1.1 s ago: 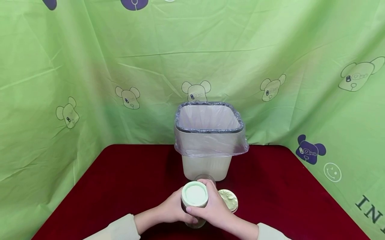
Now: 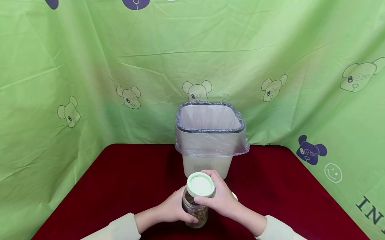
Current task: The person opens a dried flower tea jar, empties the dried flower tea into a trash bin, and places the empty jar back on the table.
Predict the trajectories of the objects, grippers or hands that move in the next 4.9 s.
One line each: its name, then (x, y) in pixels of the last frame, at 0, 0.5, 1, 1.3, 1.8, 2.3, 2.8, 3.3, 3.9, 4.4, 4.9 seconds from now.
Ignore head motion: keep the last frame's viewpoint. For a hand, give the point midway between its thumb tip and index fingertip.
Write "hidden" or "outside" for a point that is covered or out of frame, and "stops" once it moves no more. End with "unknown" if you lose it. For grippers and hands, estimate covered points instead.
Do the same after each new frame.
light green jar lid: (200, 185) (212, 180) (226, 175) (233, 172) (240, 173) (241, 176) (239, 178) (237, 179) (237, 181) stops
right hand: (201, 187) (213, 181) (228, 176) (235, 174) (243, 174) (245, 177) (243, 180) (242, 182) (242, 186) (242, 187) (244, 183)

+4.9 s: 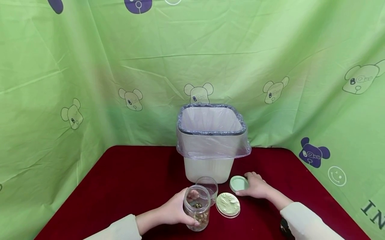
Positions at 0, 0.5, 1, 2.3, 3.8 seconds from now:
right hand: (246, 186) (253, 170) (257, 146) (245, 115) (244, 117)

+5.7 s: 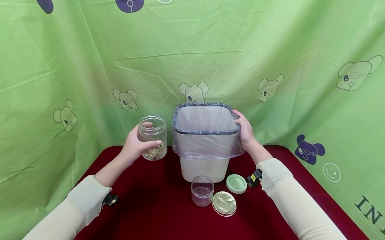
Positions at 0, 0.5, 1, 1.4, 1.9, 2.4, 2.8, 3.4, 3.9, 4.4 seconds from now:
clear tea jar: (153, 138) (156, 120) (165, 106) (170, 102) (178, 102) (184, 103) (185, 104) stops
left hand: (158, 134) (162, 115) (170, 103) (176, 100) (183, 103) (187, 104) (190, 105) stops

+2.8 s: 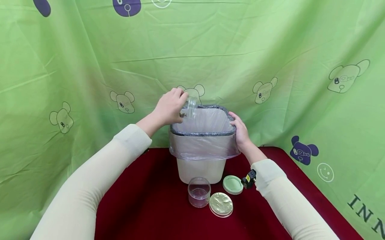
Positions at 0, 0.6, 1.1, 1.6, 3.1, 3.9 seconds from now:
left hand: (187, 107) (188, 107) (189, 106) (189, 107) (194, 103) (198, 101)

